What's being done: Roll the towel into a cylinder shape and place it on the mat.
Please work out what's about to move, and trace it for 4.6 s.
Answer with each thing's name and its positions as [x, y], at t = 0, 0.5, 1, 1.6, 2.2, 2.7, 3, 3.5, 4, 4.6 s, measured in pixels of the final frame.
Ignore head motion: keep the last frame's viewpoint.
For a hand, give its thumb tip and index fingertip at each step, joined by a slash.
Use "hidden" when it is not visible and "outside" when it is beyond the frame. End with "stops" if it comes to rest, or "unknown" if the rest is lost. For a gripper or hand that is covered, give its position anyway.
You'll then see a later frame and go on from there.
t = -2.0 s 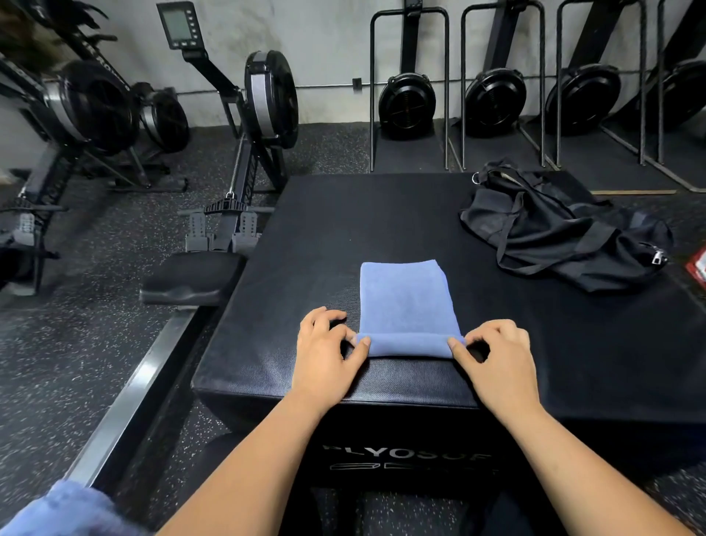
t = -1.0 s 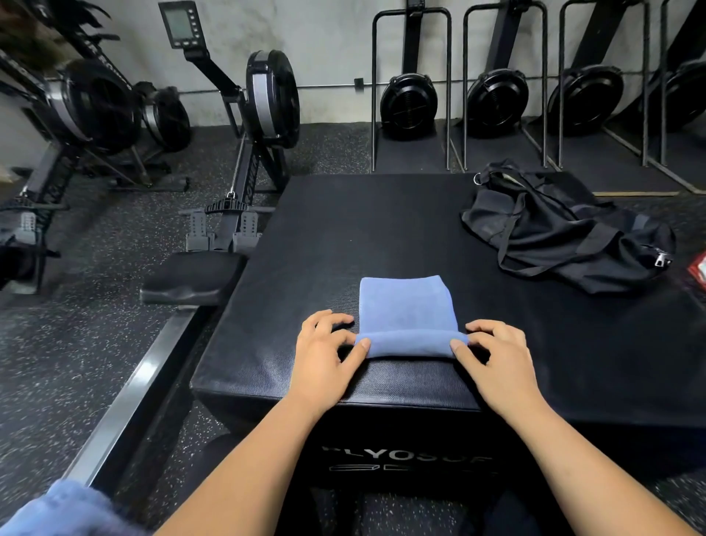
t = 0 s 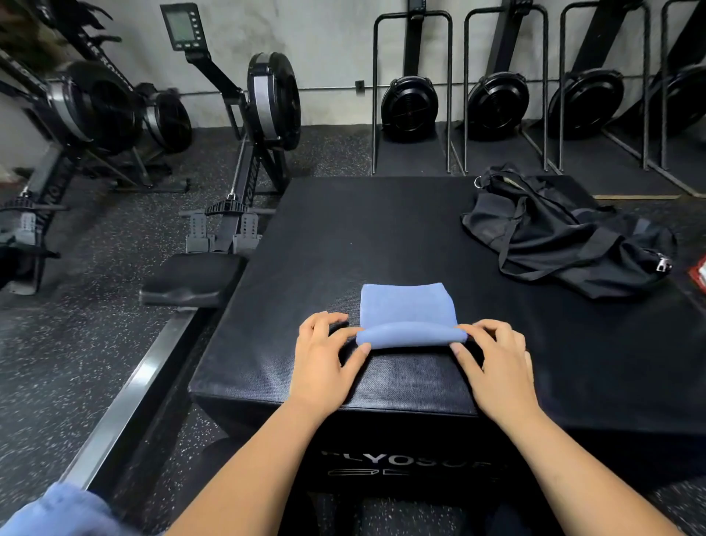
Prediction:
blue towel: [409, 318] [411, 332] [410, 325] [413, 340] [393, 326] [338, 305] [330, 290] [307, 235] [293, 209] [288, 206]
left hand: [366, 344]/[362, 333] [363, 340]/[359, 330] [370, 347]/[364, 324] [363, 329]/[357, 338] [364, 334]/[357, 310] [332, 329]/[328, 305] [322, 313]/[323, 292] [293, 257]/[298, 249] [279, 250]/[274, 239] [267, 253]/[253, 239]
right hand: [457, 347]/[460, 332] [457, 348]/[463, 334] [452, 355]/[458, 327] [451, 339]/[458, 342] [427, 328]/[420, 325] [354, 324]/[345, 305] [332, 325]/[339, 290] [304, 261]/[314, 238] [293, 227]/[302, 209] [286, 241]/[292, 215]

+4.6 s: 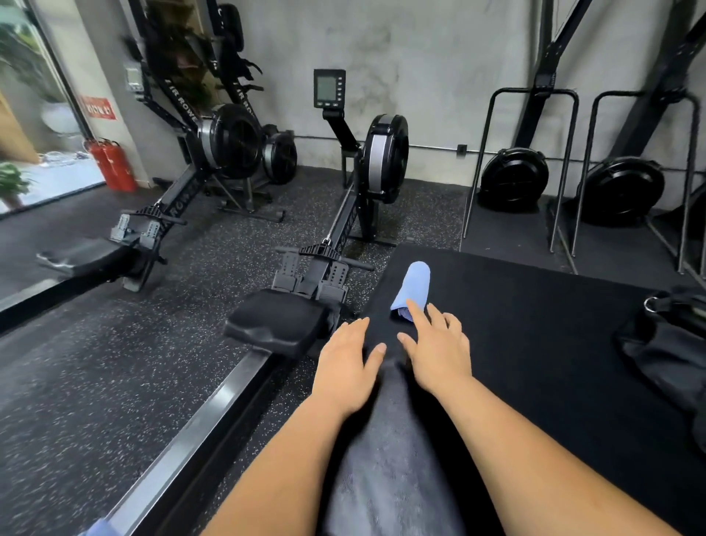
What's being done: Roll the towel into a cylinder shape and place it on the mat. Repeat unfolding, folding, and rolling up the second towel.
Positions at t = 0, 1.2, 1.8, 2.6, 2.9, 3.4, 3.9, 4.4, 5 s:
blue towel with Yoga Fitness logo: outside outside outside outside outside outside outside [57, 468] [532, 352]
left hand: [381, 343]/[365, 318] outside outside outside outside outside outside outside [482, 258]/[489, 259]
right hand: [403, 331]/[414, 300] outside outside outside outside outside outside [52, 316]/[53, 325] outside

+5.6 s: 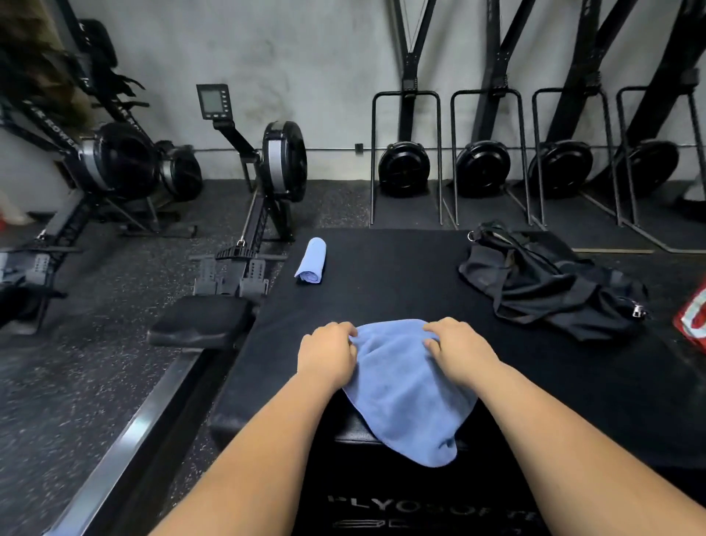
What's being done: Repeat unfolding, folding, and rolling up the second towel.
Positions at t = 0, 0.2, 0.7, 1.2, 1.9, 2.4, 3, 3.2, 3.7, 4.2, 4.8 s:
blue towel with Yoga Fitness logo: [405, 387] [406, 392] [402, 372] [414, 385] [419, 387] [421, 392] [423, 375] [422, 372] [417, 374] [410, 364] [406, 351]
left hand: [346, 345]/[356, 339] [348, 347]/[347, 353] [353, 291]/[354, 289] [389, 342]/[384, 350] [371, 332]/[375, 330] [365, 333]/[367, 330] [379, 335]/[377, 330] [376, 337]/[377, 327] [375, 326]/[365, 312] [393, 324]/[374, 303] [382, 319]/[381, 309]
right hand: [429, 341]/[425, 334] [436, 337]/[437, 349] [436, 295]/[438, 299] [442, 341]/[447, 349] [431, 338]/[435, 331] [438, 327]/[441, 334] [460, 338]/[442, 319] [469, 330]/[463, 320] [438, 335]/[430, 319] [428, 315]/[443, 300] [428, 319]/[434, 314]

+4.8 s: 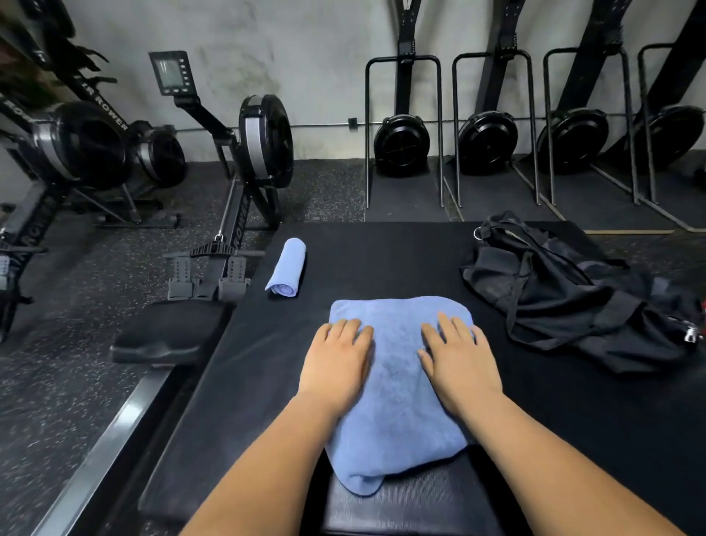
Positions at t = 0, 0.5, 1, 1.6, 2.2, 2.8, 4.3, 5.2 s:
blue towel with Yoga Fitness logo: [398, 389] [400, 384] [394, 395] [390, 382] [399, 373] [399, 374] [414, 421] [420, 392]
left hand: [367, 351]/[366, 336] [365, 448]/[364, 426] [362, 394]/[359, 377] [326, 376]/[323, 378] [329, 381]/[329, 377] [329, 373]/[326, 384] [336, 436]/[346, 433] [339, 337]/[337, 351]
right hand: [426, 350]/[434, 338] [440, 444]/[439, 430] [427, 413]/[422, 396] [456, 367]/[456, 368] [467, 376]/[465, 357] [442, 367]/[446, 361] [495, 464]/[496, 460] [503, 332]/[496, 337]

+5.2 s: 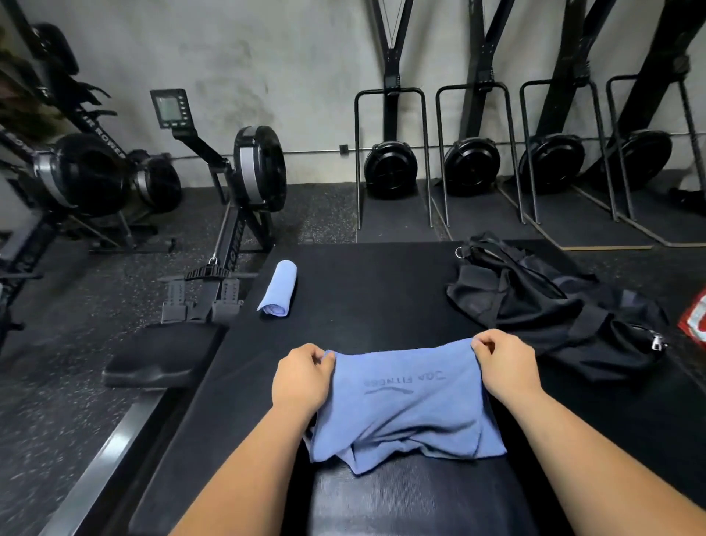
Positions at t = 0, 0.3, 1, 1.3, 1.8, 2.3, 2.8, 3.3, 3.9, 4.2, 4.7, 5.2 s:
blue towel with Yoga Fitness logo: [404, 403] [400, 409] [402, 403] [396, 387] [383, 342] [394, 362] [390, 353] [421, 433] [397, 421] [394, 417] [390, 410] [390, 410]
left hand: [328, 353]/[325, 366] [330, 359]/[328, 349] [332, 359]/[334, 362] [320, 341]/[323, 347] [301, 309]/[298, 313] [270, 277]/[268, 283] [246, 238]/[241, 244] [262, 264]/[258, 276] [328, 334]/[317, 318] [374, 408]/[350, 368] [368, 411]/[363, 383] [364, 498]/[357, 430]
right hand: [479, 344]/[474, 349] [464, 355]/[466, 355] [470, 359]/[465, 351] [473, 333]/[470, 332] [498, 302]/[493, 297] [520, 281]/[517, 273] [581, 231]/[587, 210] [566, 278]/[568, 264] [465, 327]/[471, 301] [410, 396]/[430, 365] [419, 396]/[422, 388] [429, 483]/[427, 424]

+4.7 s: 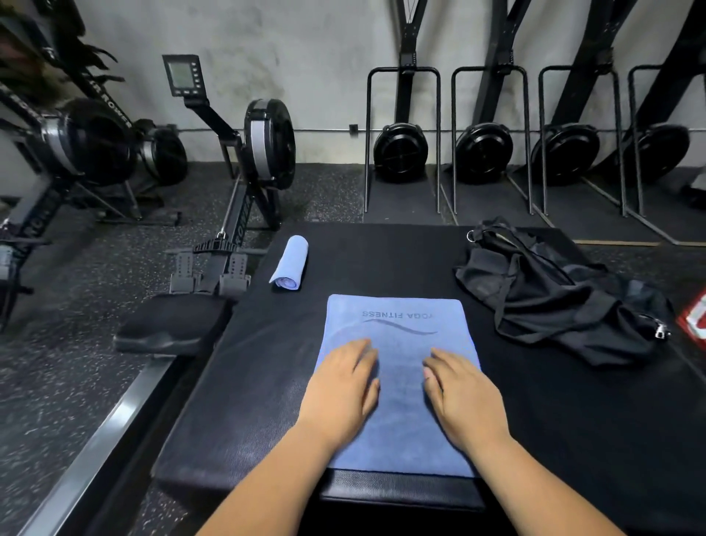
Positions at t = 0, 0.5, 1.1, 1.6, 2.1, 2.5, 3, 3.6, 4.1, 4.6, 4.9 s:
blue towel with Yoga Fitness logo: [399, 381] [399, 381] [399, 381] [395, 386] [397, 377] [397, 373] [401, 376] [399, 380] [396, 376] [397, 362] [396, 366]
left hand: [378, 381]/[373, 356] [374, 460]/[367, 398] [368, 508]/[363, 428] [351, 466]/[352, 426] [352, 478]/[347, 448] [329, 464]/[327, 465] [305, 430]/[302, 441] [304, 382]/[304, 392] [320, 377]/[328, 365] [323, 337]/[323, 317] [323, 345]/[323, 323]
right hand: [429, 369]/[431, 363] [436, 449]/[436, 396] [452, 497]/[449, 459] [445, 507]/[468, 480] [477, 451]/[480, 447] [496, 429]/[493, 439] [526, 444]/[522, 444] [517, 394]/[513, 398] [481, 389]/[472, 378] [476, 341]/[466, 323] [473, 354]/[467, 334]

